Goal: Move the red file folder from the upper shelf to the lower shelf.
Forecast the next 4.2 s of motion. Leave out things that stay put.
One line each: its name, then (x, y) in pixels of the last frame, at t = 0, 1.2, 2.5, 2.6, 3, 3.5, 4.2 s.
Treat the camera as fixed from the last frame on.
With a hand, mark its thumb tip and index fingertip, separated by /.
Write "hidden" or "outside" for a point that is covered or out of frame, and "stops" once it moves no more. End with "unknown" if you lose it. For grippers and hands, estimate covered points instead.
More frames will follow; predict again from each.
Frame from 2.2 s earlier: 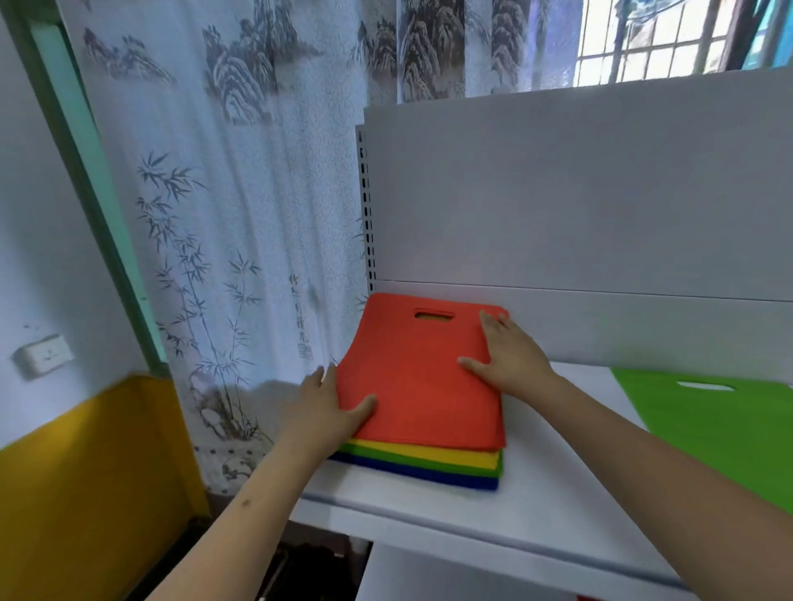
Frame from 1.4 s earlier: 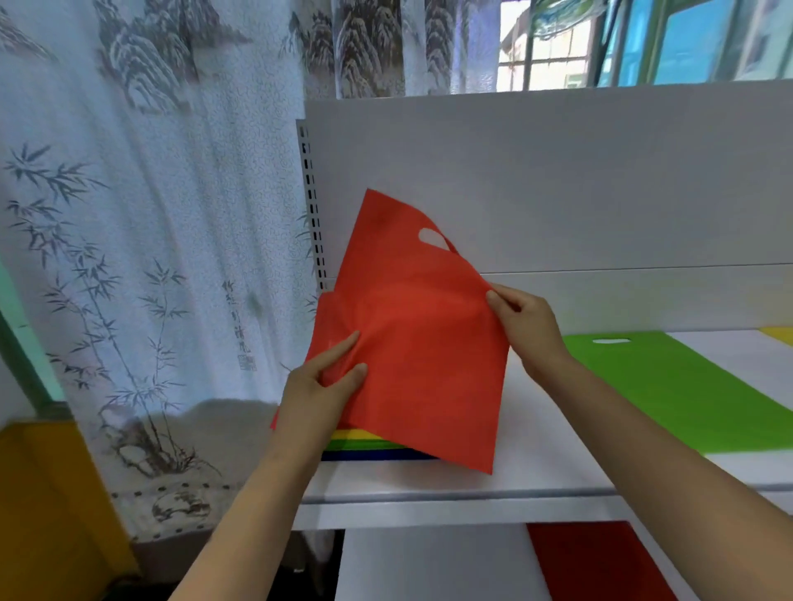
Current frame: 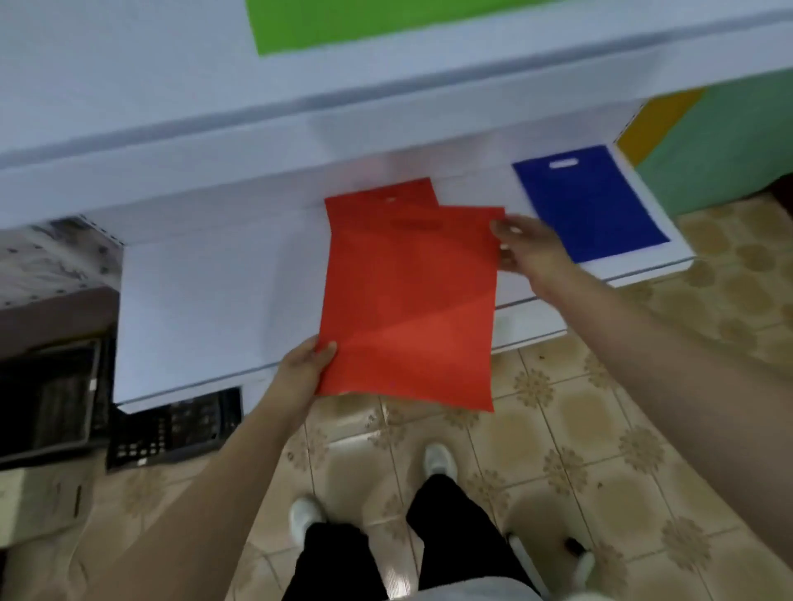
red bag with cut-out handle: (409, 307) (397, 242) hidden hidden hidden hidden hidden
red bag with cut-out handle: outside outside outside outside outside outside (269, 384)
left hand: (337, 340)/(342, 332) (379, 300)/(352, 279) outside outside outside unknown
right hand: (486, 222)/(487, 224) (448, 272)/(456, 262) outside outside outside outside (433, 518)/(426, 469)

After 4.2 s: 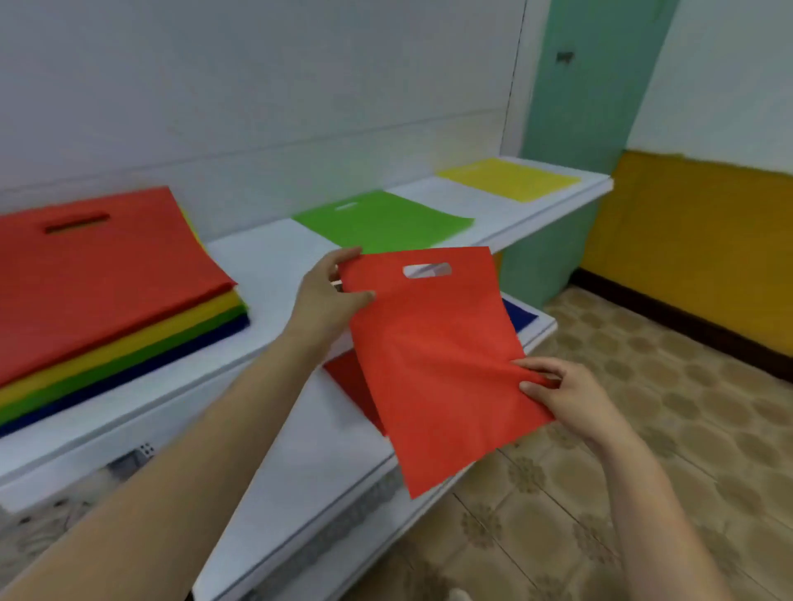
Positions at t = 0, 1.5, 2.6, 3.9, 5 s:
red bag with cut-out handle: (444, 362) (384, 379) (441, 362) hidden hidden
red bag with cut-out handle: (93, 279) (93, 279) (93, 279) (124, 309) (413, 377)
left hand: (378, 303)/(375, 266) (350, 372)/(342, 376) (436, 338)/(428, 324) (30, 268)/(13, 250) (352, 306)/(354, 278)
right hand: (521, 386)/(509, 366) (439, 372)/(441, 370) (489, 300)/(476, 315) (143, 275)/(158, 271) (489, 380)/(477, 369)

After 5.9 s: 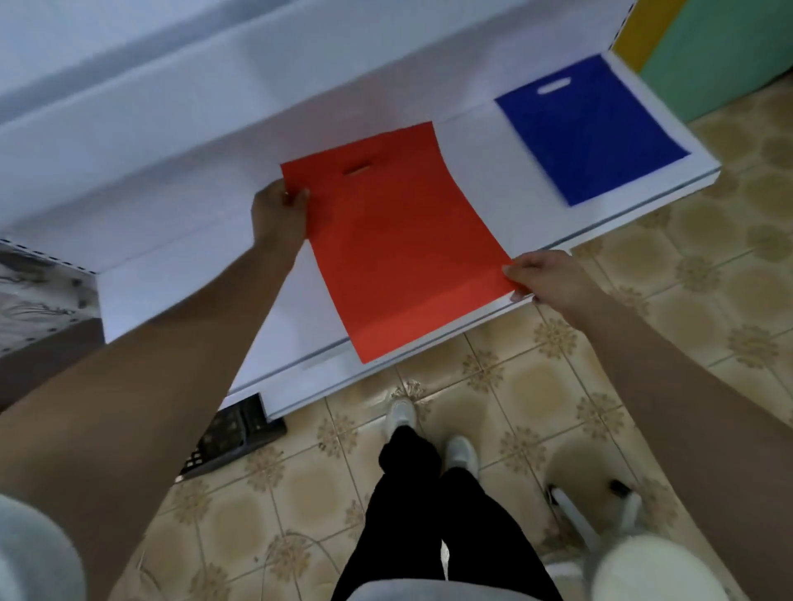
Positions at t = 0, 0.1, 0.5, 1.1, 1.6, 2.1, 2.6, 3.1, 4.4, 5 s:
red bag with cut-out handle: (394, 238) (390, 239) (375, 225) stops
red bag with cut-out handle: outside outside outside outside outside outside outside outside outside (373, 323)
left hand: (307, 196)/(311, 196) (309, 195)/(307, 192) (301, 193)/(301, 192) (317, 211)/(295, 199) (331, 215)/(327, 167) outside unknown
right hand: (508, 268)/(505, 270) (497, 262)/(495, 266) (469, 242)/(465, 236) (453, 232)/(456, 225) (428, 206)/(415, 195) unknown

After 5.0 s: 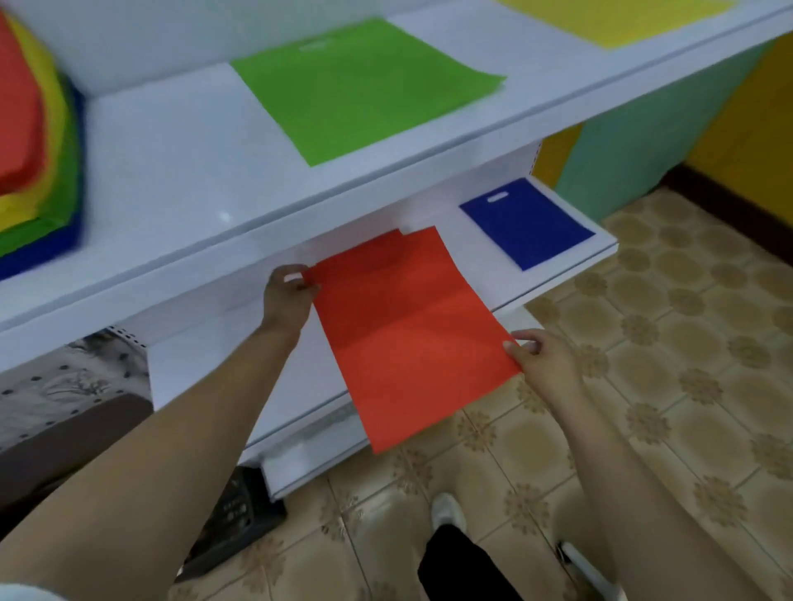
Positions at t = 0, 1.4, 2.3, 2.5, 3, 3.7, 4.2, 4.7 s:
red bag with cut-out handle: (406, 337) (387, 291) (345, 322) stops
red bag with cut-out handle: (15, 112) (15, 112) (15, 112) (15, 112) (15, 112) outside (208, 234) (420, 377)
left hand: (317, 294)/(308, 274) (339, 278)/(327, 279) (243, 293)/(257, 251) outside outside outside outside (333, 304)/(363, 283)
right hand: (507, 342)/(509, 337) (451, 295)/(455, 287) (303, 233)/(291, 210) (85, 220)/(83, 189) outside outside (226, 298)/(274, 242) (498, 412)/(517, 383)

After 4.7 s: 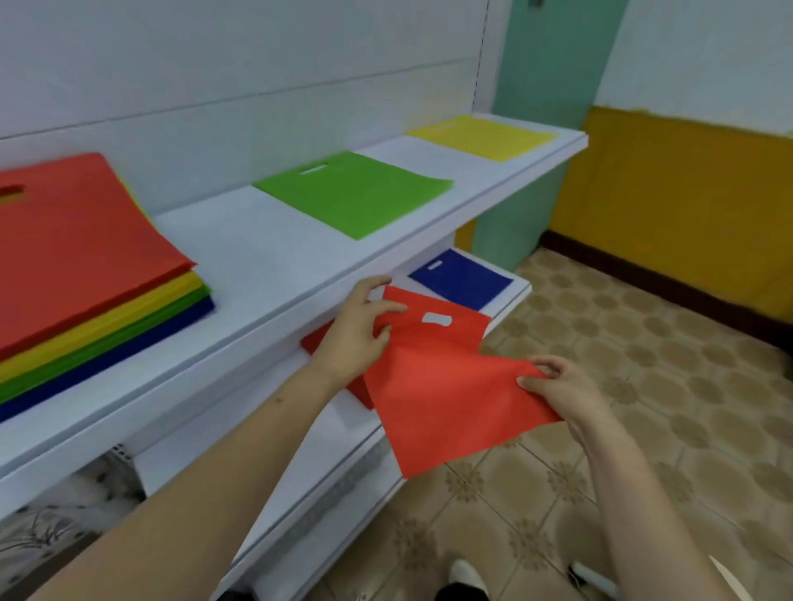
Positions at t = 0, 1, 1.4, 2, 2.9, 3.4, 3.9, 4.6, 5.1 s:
red bag with cut-out handle: (446, 382) (380, 341) (371, 347) (388, 341) (388, 341) (388, 341) (388, 341) hidden hidden
red bag with cut-out handle: (68, 248) (68, 248) (68, 248) (68, 248) (68, 248) (68, 248) (7, 251) (302, 348) (406, 381)
left hand: (386, 328)/(406, 309) (328, 345)/(309, 332) (337, 351)/(316, 347) (382, 327)/(368, 312) outside outside outside (170, 282)/(146, 257) (334, 359)/(330, 373)
right hand: (514, 380)/(518, 359) (437, 339)/(437, 339) (431, 342)/(425, 340) (439, 301)/(436, 297) (164, 246)/(164, 228) (100, 270)/(118, 242) (115, 231)/(103, 223) (405, 360)/(406, 343) (480, 354)/(476, 351)

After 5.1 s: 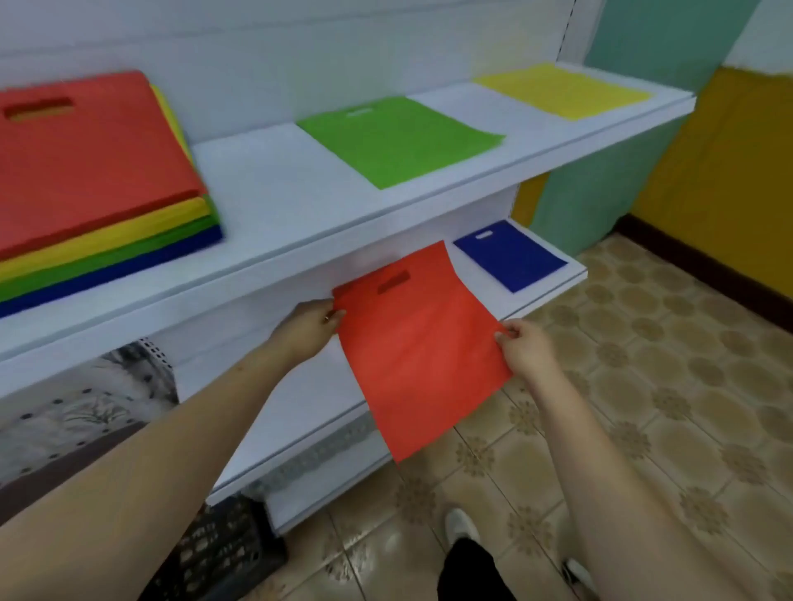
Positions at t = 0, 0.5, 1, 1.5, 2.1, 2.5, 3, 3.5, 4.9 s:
red bag with cut-out handle: (419, 347) (404, 314) (385, 320) stops
red bag with cut-out handle: (81, 161) (81, 161) (81, 161) (81, 161) (81, 161) (81, 161) (81, 161) (81, 161) (404, 395)
left hand: (343, 311)/(338, 324) (347, 300)/(345, 299) (343, 300)/(337, 299) (345, 297)/(333, 297) (420, 275)/(414, 262) (294, 262)/(304, 238) outside outside (339, 327)/(328, 338)
right hand: (497, 333)/(495, 329) (475, 302)/(479, 306) (453, 313)/(453, 312) (450, 307)/(451, 306) (475, 261)/(468, 255) (394, 245)/(382, 234) (138, 154)/(161, 124) (126, 186)/(150, 152) (482, 371)/(484, 367)

